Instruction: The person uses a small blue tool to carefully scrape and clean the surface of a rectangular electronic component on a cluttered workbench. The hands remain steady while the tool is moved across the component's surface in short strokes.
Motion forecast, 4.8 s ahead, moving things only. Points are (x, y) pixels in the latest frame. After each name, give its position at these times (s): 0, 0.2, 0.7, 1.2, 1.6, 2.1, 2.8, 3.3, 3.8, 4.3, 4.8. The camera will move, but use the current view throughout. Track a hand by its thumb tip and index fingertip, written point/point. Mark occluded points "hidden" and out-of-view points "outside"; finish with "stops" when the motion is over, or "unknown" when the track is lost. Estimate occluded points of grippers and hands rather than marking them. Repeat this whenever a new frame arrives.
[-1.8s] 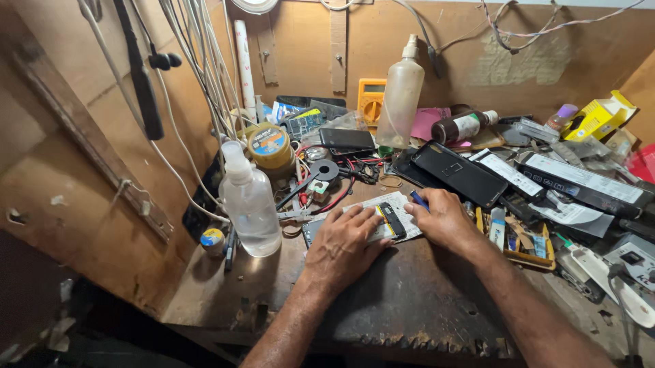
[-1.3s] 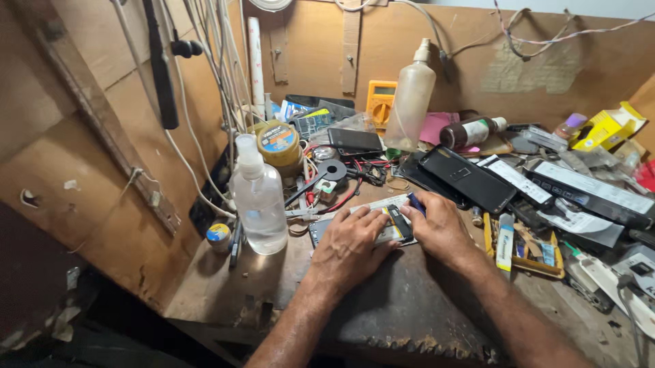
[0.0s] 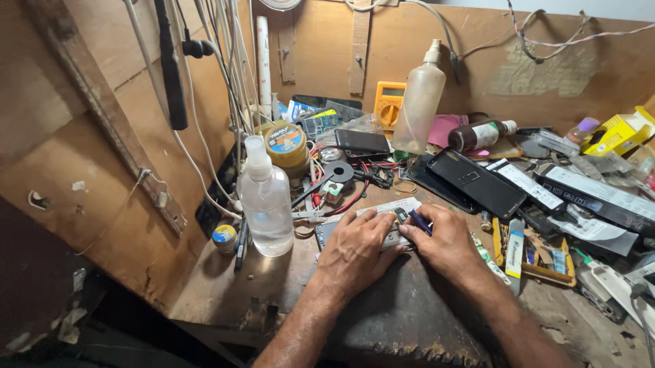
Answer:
small blue screwdriver: (421, 222) (419, 222) (438, 219) (450, 221) (437, 219) (442, 216) (421, 211) (419, 213) (424, 211) (451, 173) (445, 197)
right hand: (403, 227)/(413, 221) (403, 226)/(417, 224) (426, 219)/(436, 215) (435, 223)/(440, 218) (420, 228)/(429, 225) (429, 221)/(438, 223) (409, 215)/(416, 210) (406, 218)/(413, 210) (410, 214)/(418, 211) (443, 175)/(435, 171) (439, 191)/(454, 181)

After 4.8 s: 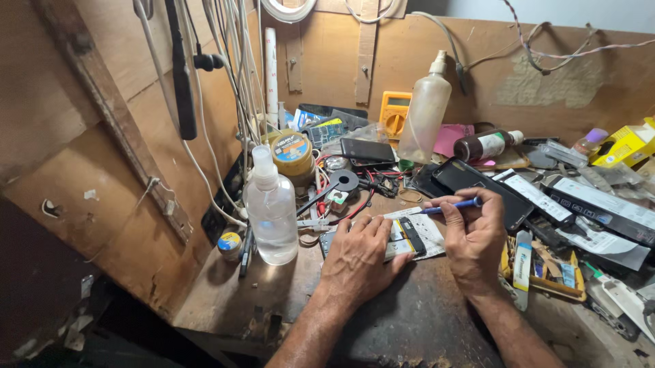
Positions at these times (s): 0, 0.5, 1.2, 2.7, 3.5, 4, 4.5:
small blue screwdriver: (450, 206) (443, 214) (443, 214) (443, 214) (429, 198) (431, 220) (422, 220)
right hand: (444, 201)/(460, 191) (438, 210)/(454, 193) (437, 211)/(450, 193) (439, 210)/(454, 191) (418, 200)/(423, 176) (419, 227)/(427, 219) (416, 227)/(423, 219)

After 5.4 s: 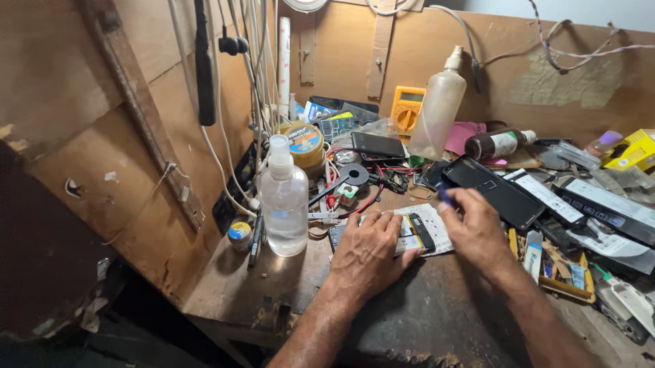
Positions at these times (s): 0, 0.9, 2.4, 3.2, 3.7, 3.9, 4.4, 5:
small blue screwdriver: (445, 195) (456, 202) (448, 202) (448, 202) (448, 196) (436, 195) (434, 189) (433, 188)
left hand: (417, 255)/(397, 221) (414, 253)/(397, 214) (415, 253)/(392, 204) stops
right hand: (441, 205)/(441, 198) (453, 199)/(480, 176) (445, 200)/(464, 176) (444, 199)/(463, 176) (432, 197)/(451, 191) (426, 197)/(437, 185) (425, 191)/(436, 180) (423, 194)/(434, 178)

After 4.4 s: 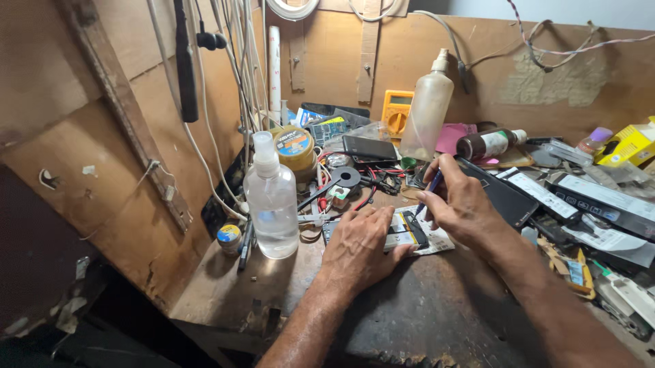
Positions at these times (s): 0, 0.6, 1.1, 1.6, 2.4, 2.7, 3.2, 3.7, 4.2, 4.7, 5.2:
small blue screwdriver: (429, 191) (428, 191) (431, 194) (429, 195) (431, 191) (477, 199) (449, 215) (437, 218) (440, 220) (434, 212) (425, 220)
left hand: (412, 252)/(391, 207) (408, 250)/(390, 208) (409, 248)/(391, 206) (410, 249)/(394, 206) (407, 250)/(393, 207) (407, 247)/(389, 206) (395, 250)/(376, 204) (399, 250)/(381, 206) (401, 250)/(382, 208) stops
right hand: (420, 193)/(430, 182) (418, 196)/(428, 181) (420, 194)/(439, 181) (416, 198)/(427, 184) (415, 195)/(431, 182) (470, 189)/(490, 176) (436, 217)/(443, 216) (421, 226)/(434, 220) (430, 225)/(440, 219) (424, 217)/(433, 218) (418, 225)/(422, 219)

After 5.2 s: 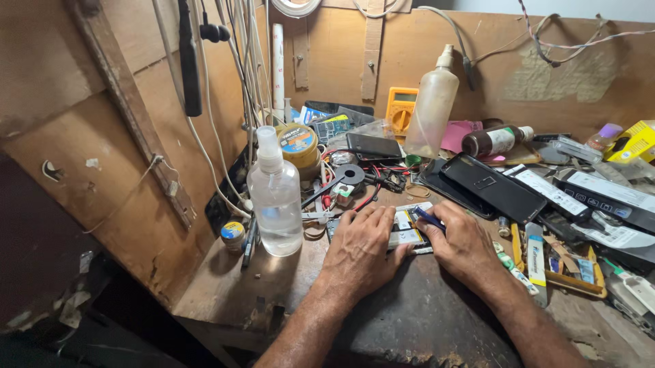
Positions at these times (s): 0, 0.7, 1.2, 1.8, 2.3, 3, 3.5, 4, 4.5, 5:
small blue screwdriver: (430, 219) (437, 216) (436, 221) (456, 219) (453, 224) (433, 219) (433, 221) (441, 216) (459, 191) (457, 201)
right hand: (423, 224)/(427, 218) (427, 220)/(434, 218) (424, 229)/(433, 220) (443, 225)/(452, 220) (439, 233)/(451, 226) (426, 224)/(432, 218) (426, 226)/(432, 218) (429, 218)/(438, 211) (452, 186)/(453, 183) (452, 198)/(471, 174)

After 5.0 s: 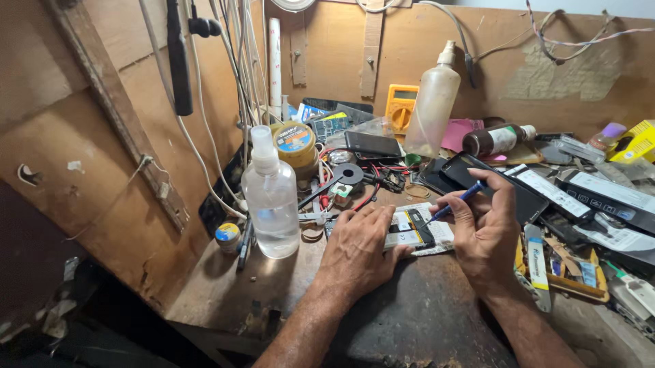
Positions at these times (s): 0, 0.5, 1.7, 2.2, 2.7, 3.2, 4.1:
small blue screwdriver: (456, 201) (451, 204) (443, 199) (440, 198) (440, 195) (438, 196) (466, 184)
right hand: (452, 198)/(471, 174) (447, 200)/(464, 177) (430, 196)/(448, 181) (428, 204)/(442, 187) (421, 205)/(441, 182) (425, 204)/(440, 186) (454, 190)/(457, 184)

